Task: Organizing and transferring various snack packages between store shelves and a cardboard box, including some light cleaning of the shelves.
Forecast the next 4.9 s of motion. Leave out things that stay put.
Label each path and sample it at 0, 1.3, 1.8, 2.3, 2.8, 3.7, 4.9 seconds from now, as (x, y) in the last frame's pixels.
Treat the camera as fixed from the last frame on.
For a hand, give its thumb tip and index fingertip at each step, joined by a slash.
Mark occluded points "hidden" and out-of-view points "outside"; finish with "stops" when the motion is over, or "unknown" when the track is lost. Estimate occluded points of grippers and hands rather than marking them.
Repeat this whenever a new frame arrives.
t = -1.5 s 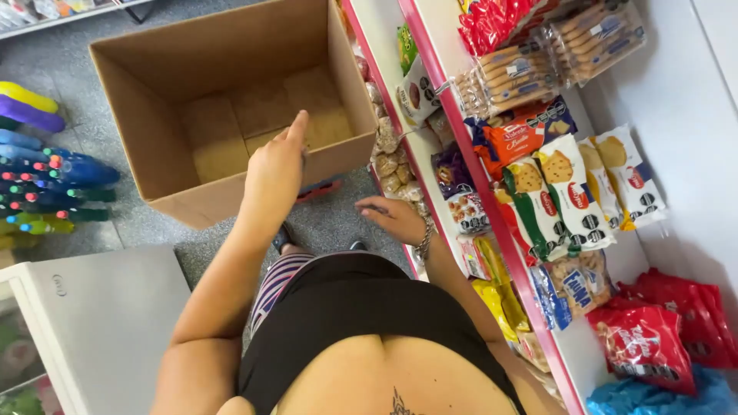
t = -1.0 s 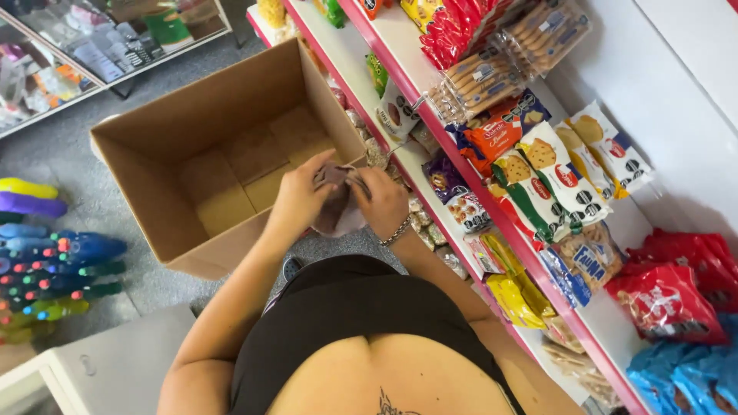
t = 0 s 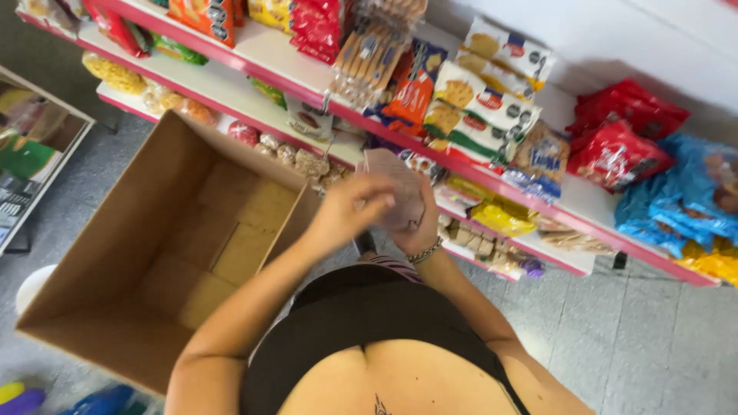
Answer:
pinkish-gray cloth: (394, 188) (379, 100) (345, 122) (209, 217) (278, 182) (413, 179) (361, 137)
clear pack of ladyfinger biscuits: (369, 61) (335, 131) (258, 176) (252, 211) (224, 224) (220, 177) (217, 177)
clear pack of ladyfinger biscuits: hidden (368, 53) (368, 53) (368, 53) (368, 53) (368, 53) (313, 149)
left hand: (392, 201)/(397, 186) (352, 168)/(329, 147) (287, 191)/(257, 193) (285, 229)/(251, 209) (245, 233)/(228, 251) (232, 166)/(196, 182) (296, 193)/(276, 147)
right hand: (419, 181)/(394, 174) (352, 127)/(362, 116) (325, 174)/(332, 144) (235, 238)/(188, 218) (264, 168)/(240, 174) (423, 164)/(416, 163) (337, 131)/(339, 117)

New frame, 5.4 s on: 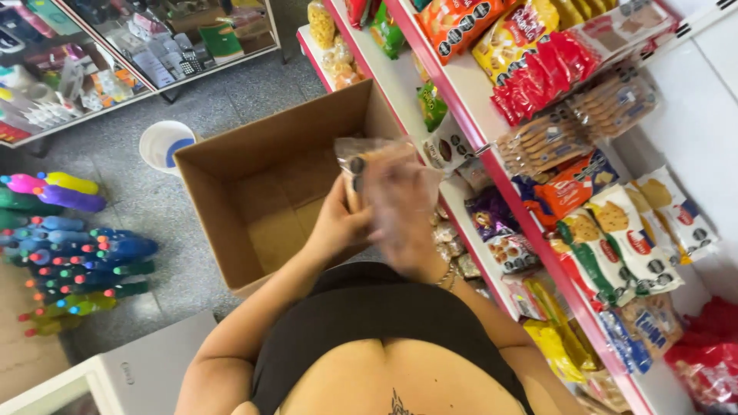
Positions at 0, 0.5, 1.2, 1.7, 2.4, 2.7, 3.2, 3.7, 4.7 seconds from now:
pinkish-gray cloth: (398, 190) (394, 161) (494, 218) (506, 246) (500, 233) (524, 233) (489, 179) (474, 163) (407, 208)
clear pack of ladyfinger biscuits: (367, 175) (370, 205) (343, 155) (346, 152) (346, 152) (346, 152) (346, 152) (346, 152) hidden
clear pack of ladyfinger biscuits: (542, 142) (542, 142) (542, 142) (542, 142) (552, 131) (505, 199) (424, 150) (416, 162) (379, 151)
left hand: (385, 214)/(375, 177) (369, 225)/(358, 193) (350, 159)/(337, 155) (394, 124)/(393, 110) (538, 132)/(536, 137) (436, 161)/(469, 177) (432, 156)/(421, 142) (425, 173)/(410, 154) (359, 137)/(341, 116)
right hand: (369, 228)/(373, 184) (402, 166)/(392, 165) (532, 207)/(506, 199) (527, 249)/(516, 244) (521, 232)/(512, 228) (542, 195)/(541, 185) (467, 206)/(486, 207) (490, 157)/(481, 151) (428, 154)/(397, 158)

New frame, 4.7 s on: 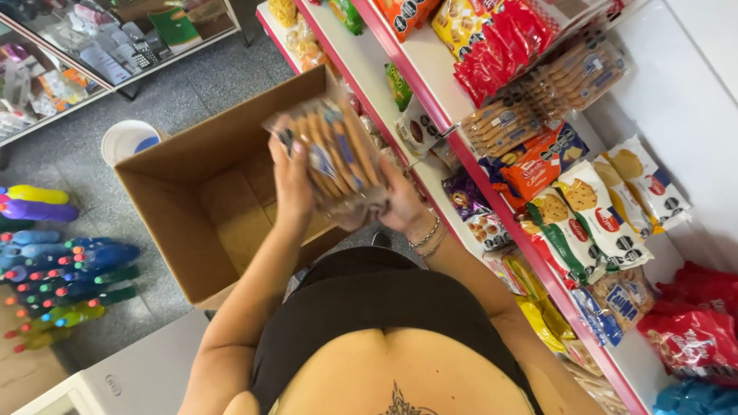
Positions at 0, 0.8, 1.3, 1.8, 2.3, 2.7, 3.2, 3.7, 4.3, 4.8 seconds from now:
pinkish-gray cloth: (363, 214) (467, 231) (479, 226) (470, 231) (478, 200) (457, 178) (402, 178) (404, 146) (497, 166) (467, 228)
clear pack of ladyfinger biscuits: (329, 156) (322, 137) (322, 138) (322, 138) (322, 138) (322, 138) (322, 138) (322, 138) (322, 138) hidden
clear pack of ladyfinger biscuits: (502, 123) (502, 123) (502, 123) (504, 119) (446, 178) (394, 163) (370, 177) (382, 198) (294, 139) (330, 130)
left hand: (302, 144)/(285, 120) (307, 123)/(301, 137) (451, 145)/(454, 139) (487, 128)/(484, 130) (408, 194)/(418, 163) (389, 192)/(375, 152) (391, 212)/(383, 164) (377, 225)/(370, 172) (291, 146)/(285, 142) (334, 125)/(312, 101)
right hand: (380, 155)/(349, 161) (489, 226)/(481, 217) (497, 221)/(493, 211) (493, 224)/(484, 219) (450, 185)/(464, 168) (435, 181)/(433, 157) (359, 228)/(354, 198) (421, 143)/(410, 135) (508, 158)/(515, 157) (483, 220)/(487, 213)

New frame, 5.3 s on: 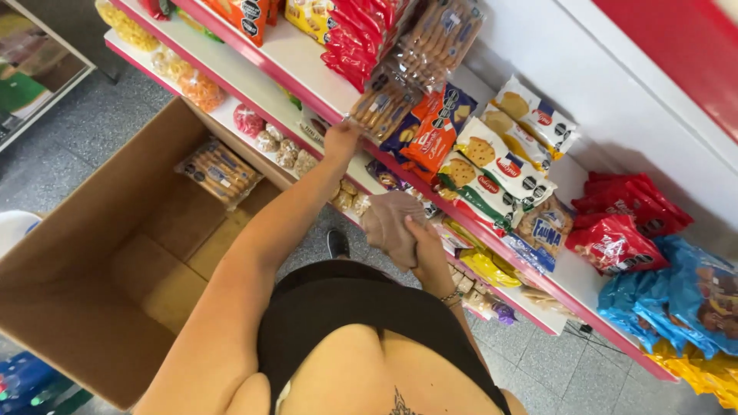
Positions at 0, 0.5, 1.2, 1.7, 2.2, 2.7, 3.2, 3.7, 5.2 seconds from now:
pinkish-gray cloth: (392, 225) (377, 188) (327, 183) (395, 214) (391, 221) (391, 229) (472, 206) (350, 165) (380, 235)
clear pack of ladyfinger biscuits: (378, 110) (334, 173) (282, 233) (191, 191) (219, 174) (219, 174) (219, 174) (219, 174) hidden
clear pack of ladyfinger biscuits: (443, 38) (443, 38) (443, 38) (443, 38) (443, 38) (442, 35) (431, 121) (326, 218) (203, 162)
left hand: (365, 130)/(362, 132) (326, 179)/(332, 175) (255, 244)/(254, 246) (191, 217)/(190, 224) (281, 212)/(272, 216) (434, 60)/(433, 80) (426, 117)/(428, 113) (304, 224)/(305, 235) (218, 184)/(210, 154)
right hand: (403, 213)/(404, 205) (355, 203)/(356, 170) (300, 184)/(299, 189) (402, 186)/(400, 190) (400, 211)/(398, 208) (394, 232)/(399, 230) (447, 225)/(456, 211) (343, 155)/(337, 135) (382, 239)/(384, 215)

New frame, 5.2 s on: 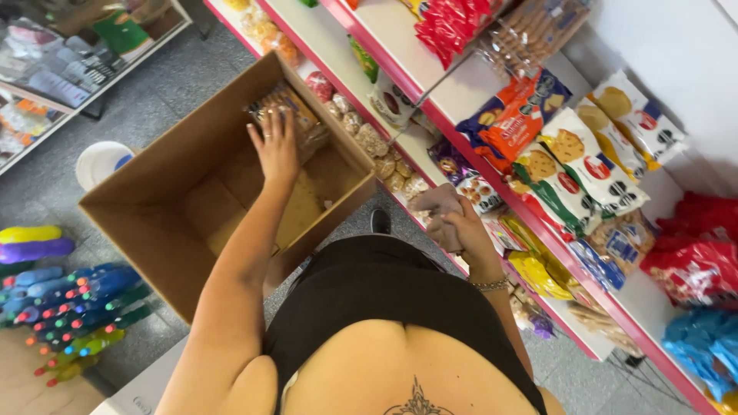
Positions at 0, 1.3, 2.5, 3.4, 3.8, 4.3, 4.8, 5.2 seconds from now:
pinkish-gray cloth: (438, 214) (509, 203) (362, 145) (473, 208) (461, 210) (547, 185) (421, 113) (375, 140)
clear pack of ladyfinger biscuits: (536, 35) (562, 40) (344, 205) (284, 112) stops
clear pack of ladyfinger biscuits: hidden hidden (538, 31) (538, 31) (536, 26) (539, 80) (395, 170) (358, 203)
left hand: (290, 139)/(289, 110) (563, 34)/(561, 40) (336, 212)/(333, 174) (411, 107)/(404, 60) (524, 32)/(489, 36) (510, 80)/(510, 78) (361, 189)/(362, 191) (358, 215)/(351, 170)
right hand: (440, 218)/(446, 196) (532, 203)/(528, 190) (360, 152)/(365, 142) (466, 205)/(482, 185) (463, 215)/(471, 201) (530, 185)/(570, 180) (405, 109)/(399, 106) (356, 153)/(368, 143)

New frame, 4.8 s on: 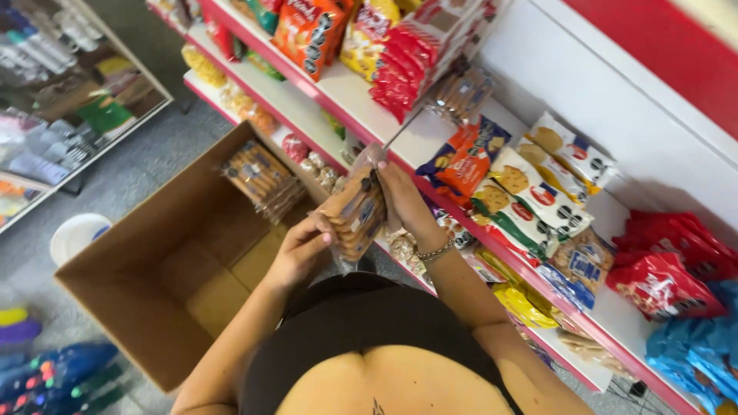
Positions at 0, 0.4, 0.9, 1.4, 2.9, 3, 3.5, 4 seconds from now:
pinkish-gray cloth: (374, 164) (336, 190) (357, 208) (351, 259) (415, 248) (418, 245) (450, 236) (411, 161)
clear pack of ladyfinger biscuits: (353, 214) (323, 248) (332, 219) (301, 204) (250, 165) stops
clear pack of ladyfinger biscuits: (461, 92) (461, 92) (461, 92) (461, 92) (461, 92) (461, 92) (464, 92) (386, 195)
left hand: (328, 236)/(329, 238) (326, 261)/(318, 220) (318, 222)/(312, 202) (294, 218)/(272, 194) (420, 138)/(420, 138) (436, 121)/(434, 124) (469, 90)/(467, 88) (374, 212)/(378, 210)
right hand: (357, 162)/(355, 159) (320, 204)/(331, 194) (371, 176)/(317, 182) (349, 213)/(319, 219) (404, 254)/(425, 226) (410, 250)/(433, 227) (448, 238)/(476, 230) (404, 179)/(401, 140)

